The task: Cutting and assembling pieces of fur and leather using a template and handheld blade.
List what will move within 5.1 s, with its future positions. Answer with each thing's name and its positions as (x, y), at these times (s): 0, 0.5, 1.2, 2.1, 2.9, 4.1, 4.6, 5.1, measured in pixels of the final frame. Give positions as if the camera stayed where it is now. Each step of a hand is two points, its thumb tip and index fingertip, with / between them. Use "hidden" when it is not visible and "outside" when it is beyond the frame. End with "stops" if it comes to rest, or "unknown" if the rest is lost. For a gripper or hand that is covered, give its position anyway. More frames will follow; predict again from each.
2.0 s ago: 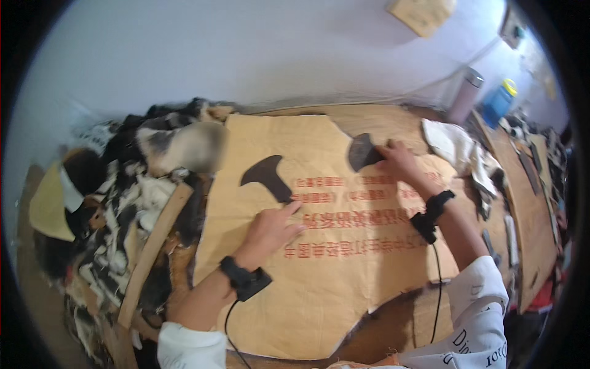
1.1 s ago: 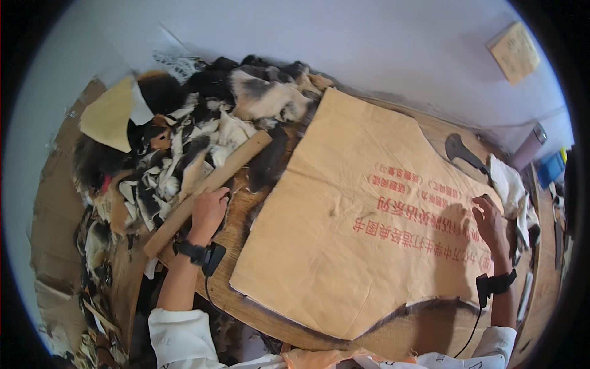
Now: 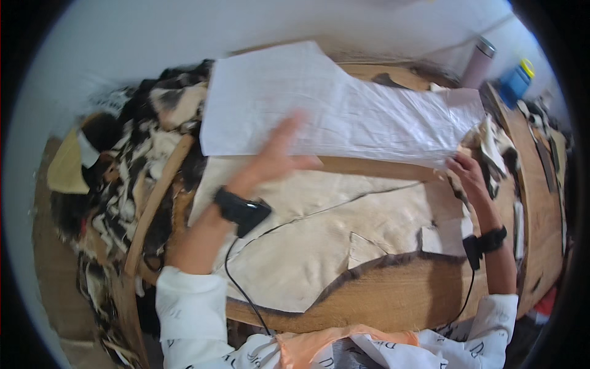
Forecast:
tan and white paper template: (332, 115) (351, 143) (202, 42) (148, 96) stops
large pieced fur panel: (318, 226) (318, 226) (318, 226) (315, 184) (303, 166) (350, 158) (356, 151) (350, 145)
broad black fur scrap: (154, 228) (154, 228) (154, 228) (154, 228) (154, 228) (154, 228) (157, 226) (168, 237)
left hand: (313, 163)/(300, 114) (364, 136)/(377, 103) (149, 93)/(144, 89) (200, 183)/(207, 174) (203, 185)/(208, 175) (290, 211)/(298, 196) (183, 221)/(180, 220) (146, 191)/(146, 191)
right hand: (448, 162)/(444, 160) (463, 175)/(470, 132) (441, 202)/(442, 176) (453, 218)/(458, 209) (344, 204)/(350, 194) (426, 219)/(428, 196) (432, 213)/(435, 191) (433, 203)/(431, 183)

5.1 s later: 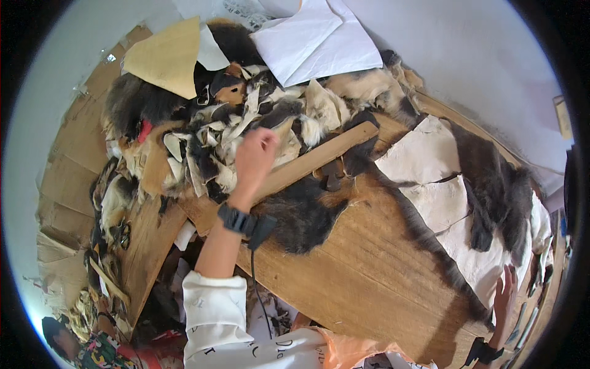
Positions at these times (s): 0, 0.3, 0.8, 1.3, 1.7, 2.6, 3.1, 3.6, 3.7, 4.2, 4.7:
long triangular fur scrap: hidden (285, 114) (438, 228) (455, 265) (493, 302) (483, 279) (488, 284) stops
black and cream fur scrap: hidden hidden hidden hidden hidden hidden hidden hidden hidden (309, 134) (301, 186)
left hand: (283, 143)/(278, 141) (279, 105)/(275, 98) (384, 192)/(392, 178) (412, 217)/(409, 215) (463, 242)/(460, 244) (461, 241)/(459, 245) (466, 246)/(462, 243) (271, 161)/(271, 161) (259, 151)/(259, 151) (281, 138)/(281, 136) (242, 156)/(243, 154)
right hand: (502, 281)/(507, 266) (481, 269)/(482, 255) (426, 241)/(432, 215) (431, 266)/(432, 273) (464, 302)/(457, 313) (520, 264)/(520, 262) (523, 272)/(527, 258) (526, 259)/(527, 246) (520, 254)/(520, 240) (504, 249)/(501, 234) (478, 252)/(475, 241)

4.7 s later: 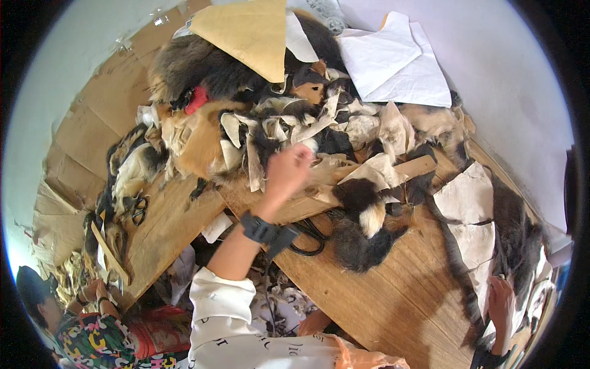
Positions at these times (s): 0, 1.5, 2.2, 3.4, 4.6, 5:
small dark fur patch with cream backing: (309, 152) (464, 323) (476, 357) (480, 348) (490, 335) (496, 312)
left hand: (309, 158)/(309, 156) (463, 299)/(465, 297) (473, 354)/(471, 352) (478, 339)/(467, 341) (490, 325)/(490, 323) (500, 306)/(495, 303)
right hand: (494, 290)/(494, 281) (479, 334)/(490, 322) (479, 361)/(485, 354) (494, 351)/(500, 344) (496, 339)/(498, 331) (505, 314)/(504, 311)

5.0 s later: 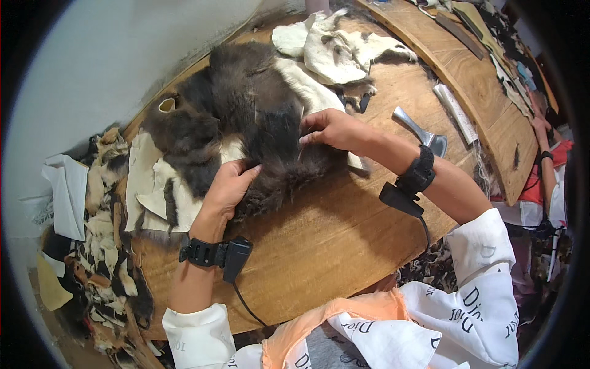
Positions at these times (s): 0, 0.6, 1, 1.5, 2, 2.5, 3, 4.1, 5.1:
small dark fur patch with cream backing: (278, 166) (320, 212) (324, 220) (325, 252) (322, 255) (325, 249) (325, 244) (336, 259) (331, 238)
shiny steel fan-shaped blade: (422, 135) (422, 135) (413, 126) (435, 148) (371, 272) (355, 266) (356, 264) (418, 186) (417, 176)
left hand: (262, 167)/(264, 166) (277, 223)/(288, 211) (308, 206)/(315, 190) (301, 250)/(297, 246) (295, 267)/(306, 264) (308, 267)/(315, 265) (315, 261)/(319, 256) (319, 278)/(297, 284) (317, 227)/(315, 220)
right hand: (299, 143)/(297, 141) (345, 187)/(333, 189) (406, 138)/(410, 121) (425, 146)/(428, 137) (372, 257)/(357, 243) (332, 257)/(331, 250) (331, 258)/(334, 253) (408, 193)/(415, 183) (338, 229)/(337, 209)

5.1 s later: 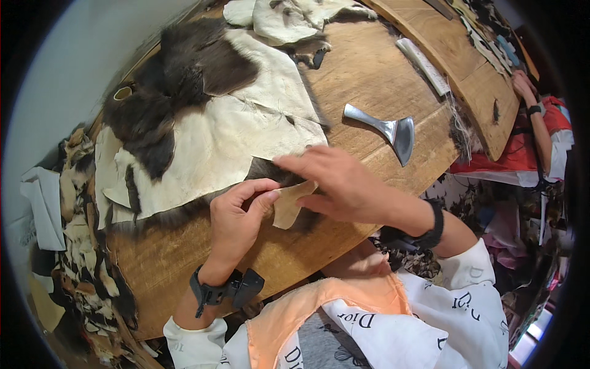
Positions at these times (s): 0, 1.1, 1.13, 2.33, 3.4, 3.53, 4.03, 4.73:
small dark fur patch with cream backing: (290, 203) (271, 188) (272, 187) (265, 186) (269, 190) (267, 188) (275, 181) (264, 187)
needle with white thread: hidden hidden hidden hidden (463, 87) (417, 88) (281, 159) (273, 165)
left hand: (275, 193)/(272, 185) (262, 172)/(265, 158) (263, 172)/(266, 158) (267, 164)/(269, 156) (253, 172)/(256, 164) (257, 168)/(260, 160) (267, 166)/(269, 156) (260, 162)/(266, 155)
right hand: (296, 191)/(291, 168) (299, 178)/(308, 182) (299, 178)/(309, 182) (282, 168)/(286, 161) (437, 86)/(439, 88) (411, 92)/(409, 91) (290, 154)/(290, 152) (278, 166)/(282, 146)

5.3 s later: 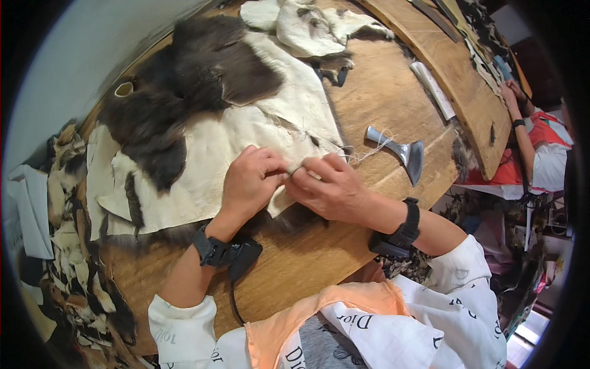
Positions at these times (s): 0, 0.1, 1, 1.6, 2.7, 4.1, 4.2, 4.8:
needle with white thread: (287, 177) (282, 178) (365, 179) (310, 215) (310, 189) (325, 270) (329, 268) (329, 274)
left hand: (281, 175)/(285, 168) (279, 177)/(284, 170) (283, 184)/(287, 176) (286, 183)/(290, 174) (287, 177)/(283, 171) (272, 177)/(269, 175) stops
right hand: (299, 188)/(293, 174) (295, 196)/(291, 188) (386, 175)/(379, 172) (325, 216)/(326, 213) (321, 209)/(322, 208) (346, 268)/(344, 263) (355, 281)/(353, 277) (351, 285)/(350, 283)

